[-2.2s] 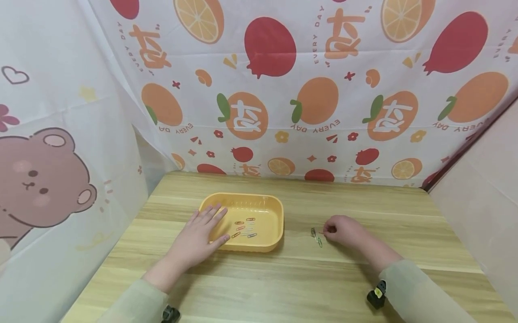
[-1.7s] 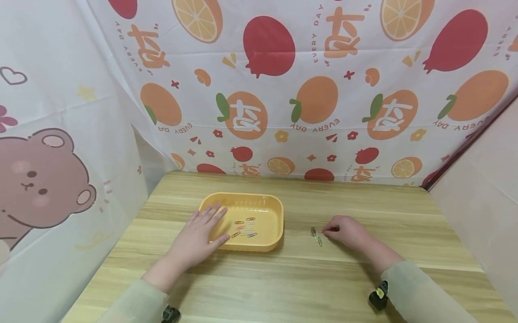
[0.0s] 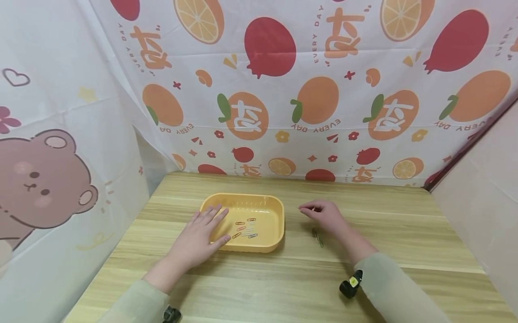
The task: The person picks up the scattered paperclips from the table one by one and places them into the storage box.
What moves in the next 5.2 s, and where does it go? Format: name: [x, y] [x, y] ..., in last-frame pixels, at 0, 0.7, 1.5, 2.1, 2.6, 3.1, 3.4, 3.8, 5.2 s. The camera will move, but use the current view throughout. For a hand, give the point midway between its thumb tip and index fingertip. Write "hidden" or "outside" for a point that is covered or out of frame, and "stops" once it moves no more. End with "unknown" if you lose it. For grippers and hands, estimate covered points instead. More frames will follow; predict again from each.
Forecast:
pink paperclip: [299, 210] [262, 205] [248, 214] [254, 231] stops
right hand: [286, 210] [250, 205] [237, 216] [243, 231] [244, 232] [240, 227] [238, 220] [247, 210] [313, 234]

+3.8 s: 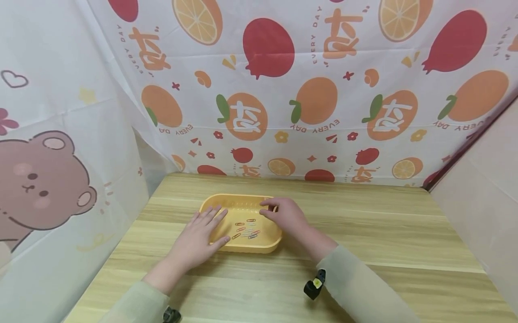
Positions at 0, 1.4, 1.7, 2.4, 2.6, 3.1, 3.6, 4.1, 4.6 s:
right hand: [246, 210] [312, 234] [311, 238] [307, 244] [310, 244] [311, 245] [311, 244] [311, 240] [311, 236]

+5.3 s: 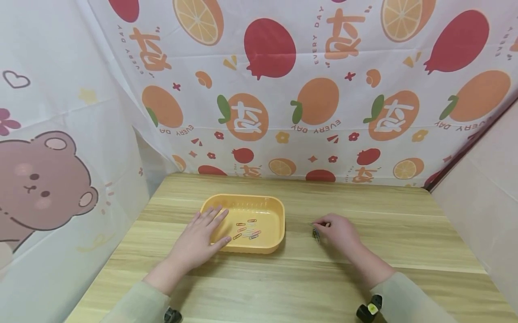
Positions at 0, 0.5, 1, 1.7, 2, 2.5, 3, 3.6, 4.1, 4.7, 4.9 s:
green paperclip: [311, 224] [289, 215] [265, 211] [250, 215] [250, 221] [253, 230] stops
right hand: [300, 227] [279, 217] [255, 211] [240, 217] [239, 223] [244, 230] [242, 228] [238, 223] [242, 210] [271, 206] [284, 211]

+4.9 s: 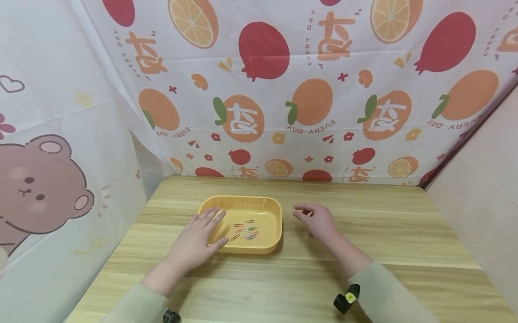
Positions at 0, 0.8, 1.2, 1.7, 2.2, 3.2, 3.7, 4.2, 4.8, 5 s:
right hand: [281, 211] [305, 229] [302, 232] [301, 233] [303, 233] [306, 237] [307, 238] [305, 237] [304, 231] [303, 228]

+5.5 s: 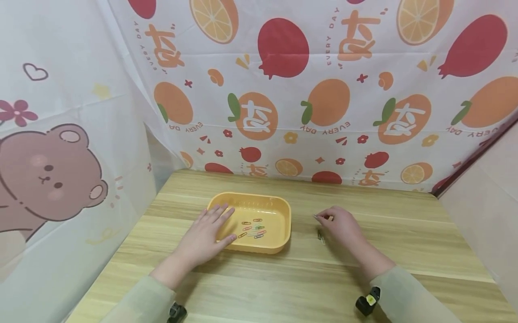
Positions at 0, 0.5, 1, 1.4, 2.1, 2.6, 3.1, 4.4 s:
blue paperclip: [315, 217] [291, 204] [261, 205] [253, 209] [252, 223] stops
right hand: [303, 219] [279, 207] [249, 207] [241, 212] [240, 227] [238, 224] [237, 219] [282, 206]

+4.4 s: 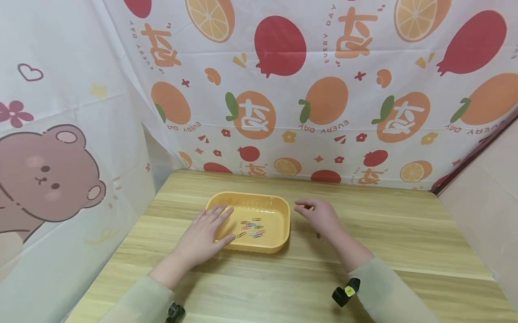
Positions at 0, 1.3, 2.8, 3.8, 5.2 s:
right hand: [281, 206] [308, 237] [315, 242] stops

